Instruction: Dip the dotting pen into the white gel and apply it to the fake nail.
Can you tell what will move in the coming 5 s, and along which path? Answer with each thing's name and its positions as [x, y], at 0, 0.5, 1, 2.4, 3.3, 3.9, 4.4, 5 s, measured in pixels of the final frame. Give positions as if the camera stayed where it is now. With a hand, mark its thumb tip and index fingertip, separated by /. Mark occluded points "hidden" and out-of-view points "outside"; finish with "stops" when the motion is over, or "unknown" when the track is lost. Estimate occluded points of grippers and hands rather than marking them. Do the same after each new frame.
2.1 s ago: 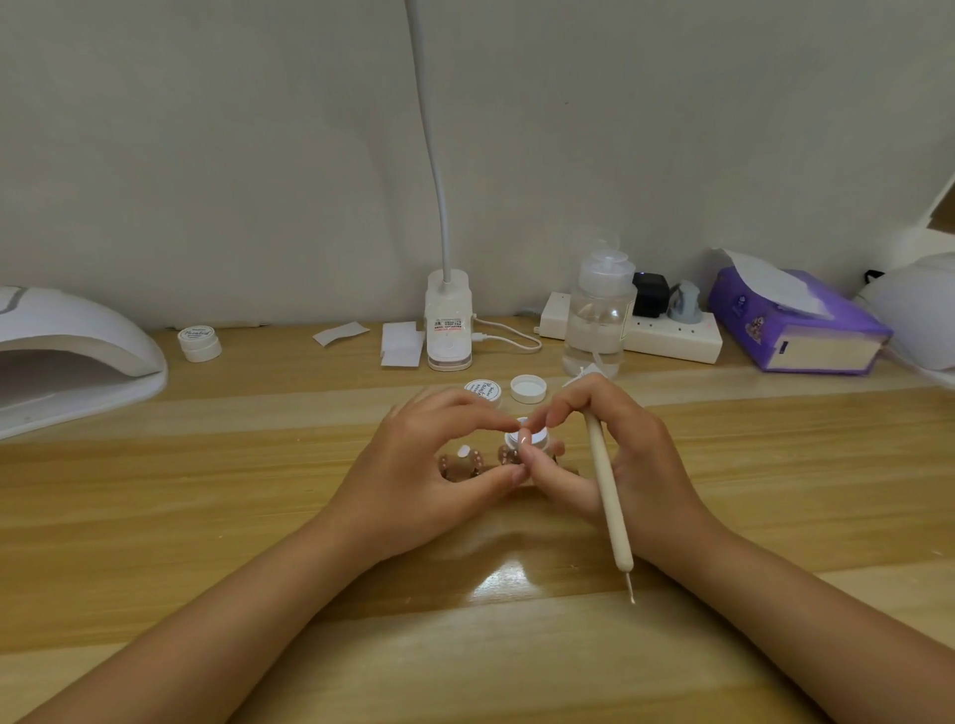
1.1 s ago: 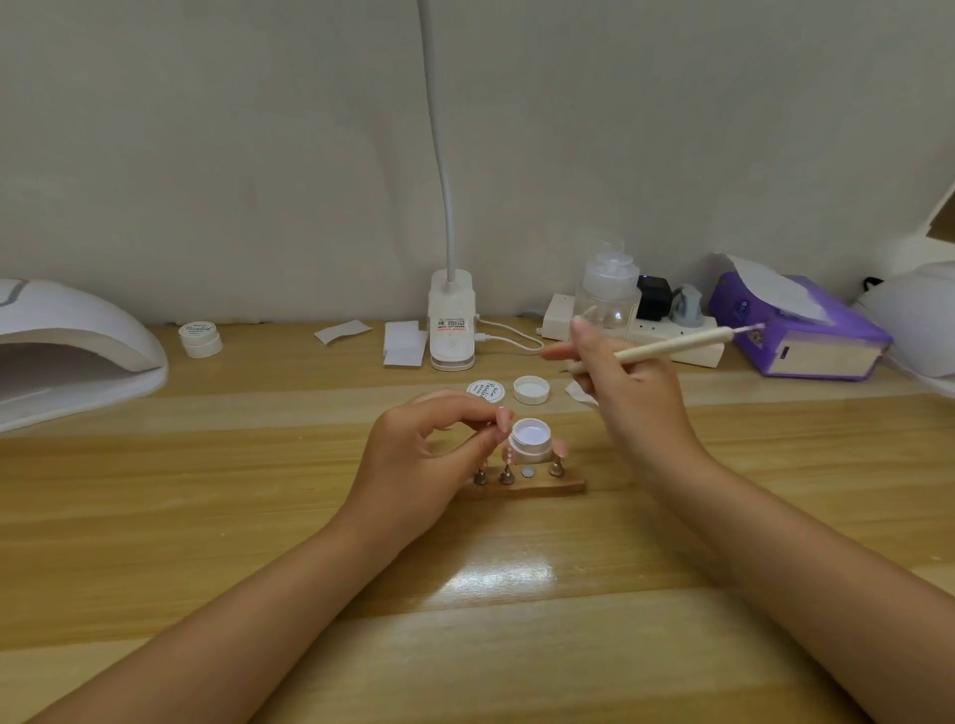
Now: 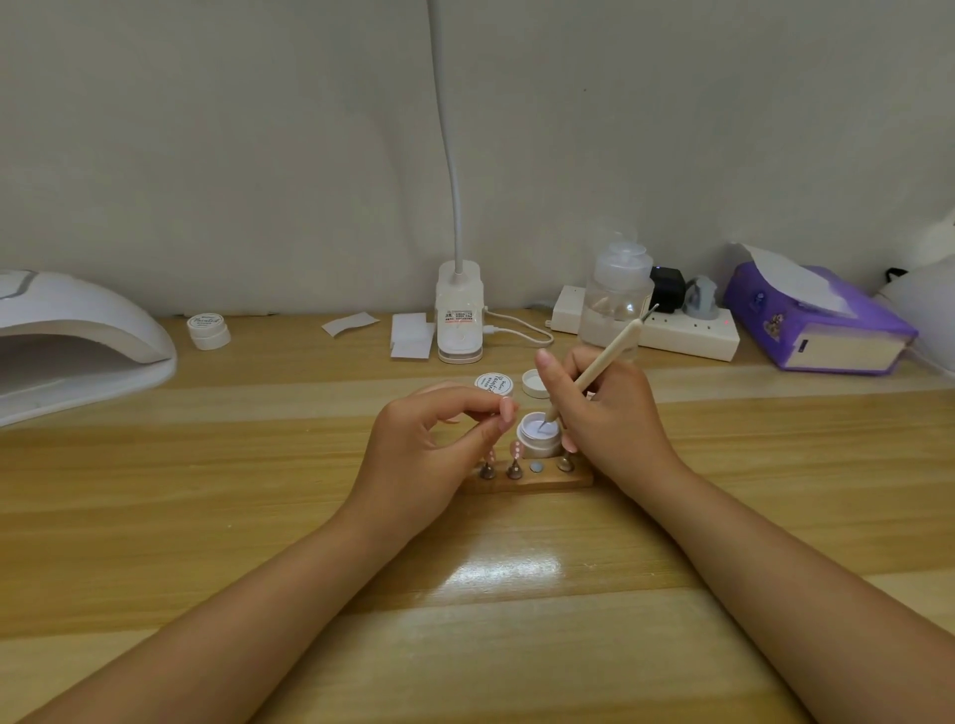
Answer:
cream dotting pen: [600, 366] [617, 360] [630, 359] [631, 354] [623, 355] stops
right hand: [536, 350]/[564, 399] [552, 340]/[576, 392] [567, 337]/[584, 382] [515, 358]/[548, 394] [511, 365]/[541, 399] stops

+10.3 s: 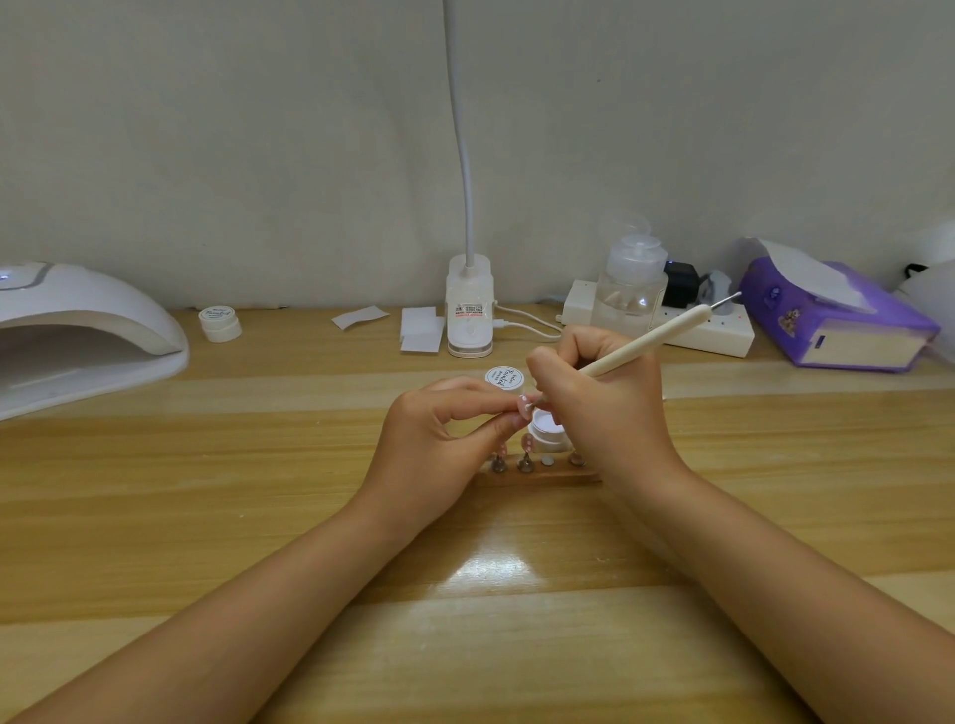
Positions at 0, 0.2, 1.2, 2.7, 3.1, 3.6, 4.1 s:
cream dotting pen: [636, 346] [638, 346] [634, 345] [646, 378] [636, 371] stops
right hand: [528, 357]/[563, 393] [532, 354]/[567, 391] [528, 360]/[566, 400] [519, 343]/[553, 356] [521, 365]/[557, 388] stops

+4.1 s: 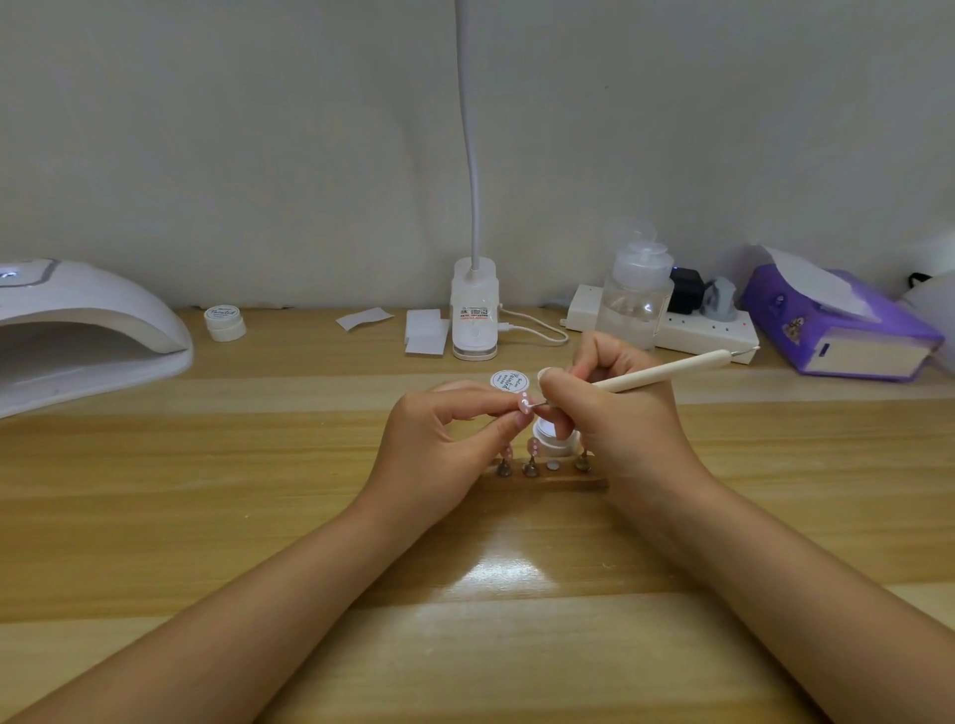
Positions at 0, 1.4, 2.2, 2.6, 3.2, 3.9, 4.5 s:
cream dotting pen: [645, 378] [645, 379] [646, 379] [688, 375] [611, 424] [650, 474] [673, 470]
small pink fake nail on metal holder: [524, 403] [524, 404] [525, 404] [525, 402] [521, 393] [568, 437] [557, 455]
left hand: [527, 417]/[538, 384] [527, 417]/[538, 381] [529, 415]/[537, 378] [529, 415]/[533, 381] [530, 408]/[537, 376] [547, 490]/[538, 404] [537, 486]/[531, 415]
right hand: [531, 376]/[568, 392] [531, 373]/[568, 395] [529, 377]/[566, 399] [618, 283]/[569, 327] [507, 403]/[531, 368] [551, 444]/[570, 409] [570, 452]/[593, 415]

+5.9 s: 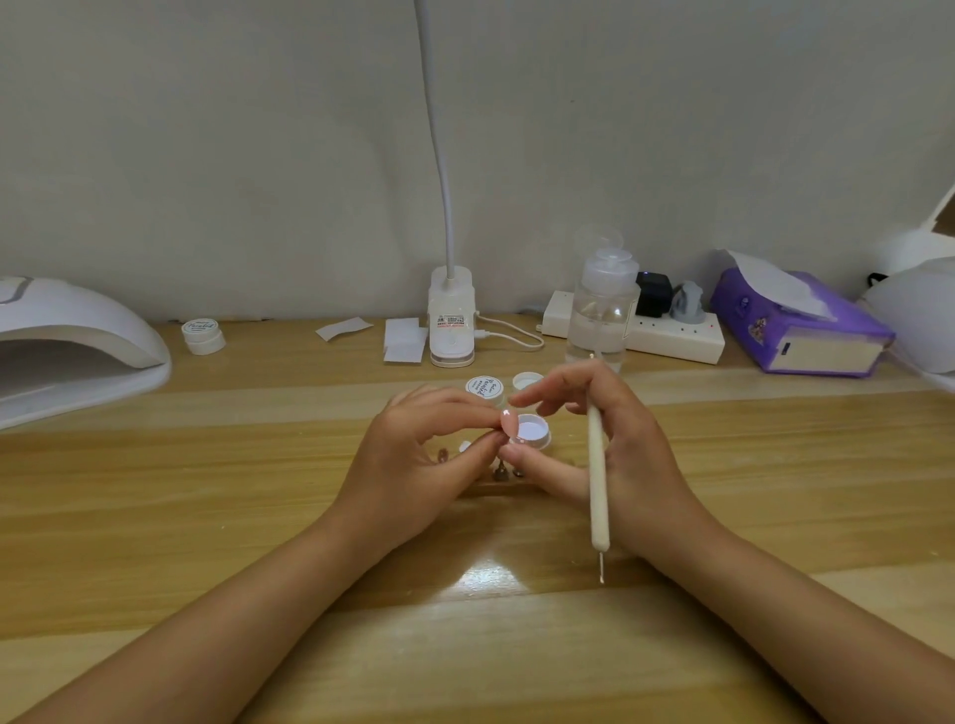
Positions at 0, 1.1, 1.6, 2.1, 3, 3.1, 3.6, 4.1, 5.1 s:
cream dotting pen: [597, 470] [592, 374] [588, 375] [648, 358] [617, 367] stops
larger pink fake nail on metal holder: [509, 425] [493, 406] [492, 407] [494, 411] [500, 419] stops
left hand: [515, 439]/[525, 403] [491, 420]/[507, 400] [493, 421]/[509, 403] [493, 426]/[508, 408] [503, 429]/[508, 388] stops
right hand: [494, 457]/[524, 394] [522, 358]/[554, 406] [519, 357]/[561, 411] [573, 314]/[550, 355] [511, 368]/[545, 403] [510, 369]/[543, 404] stops

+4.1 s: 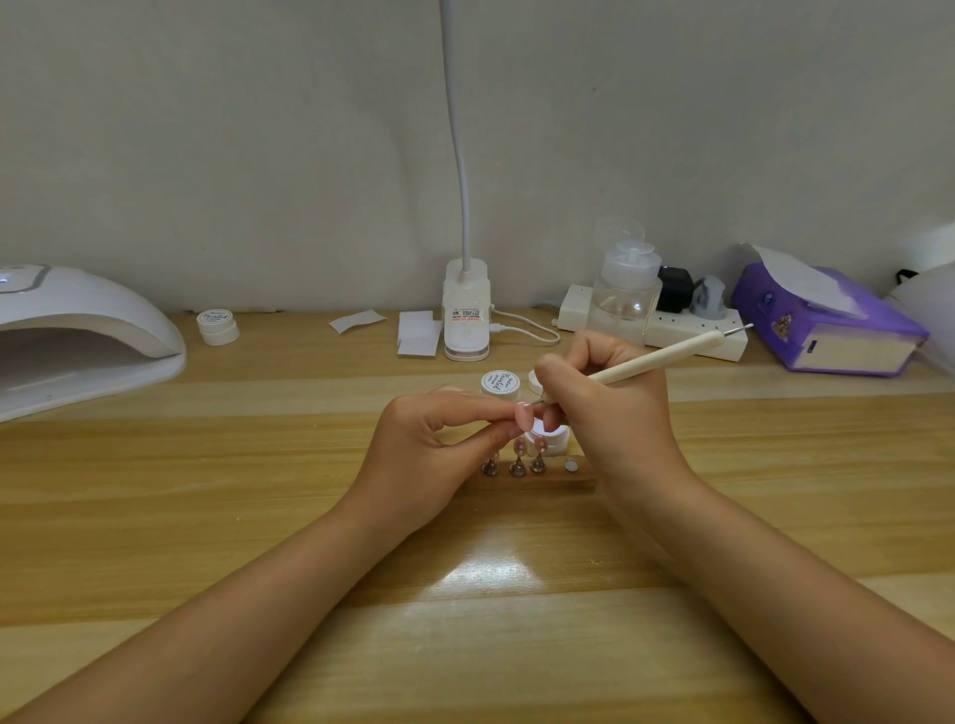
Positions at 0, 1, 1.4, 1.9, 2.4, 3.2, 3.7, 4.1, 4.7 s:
cream dotting pen: [642, 364] [642, 365] [643, 365] [643, 365] [655, 363] [613, 375] [640, 369] [669, 356] [641, 364]
right hand: [528, 366]/[564, 398] [528, 366]/[560, 399] [531, 366]/[560, 401] [535, 362]/[564, 393] [550, 334]/[577, 393] [528, 365]/[568, 417] [549, 341]/[576, 395] [545, 314]/[572, 364] [527, 371]/[559, 396]

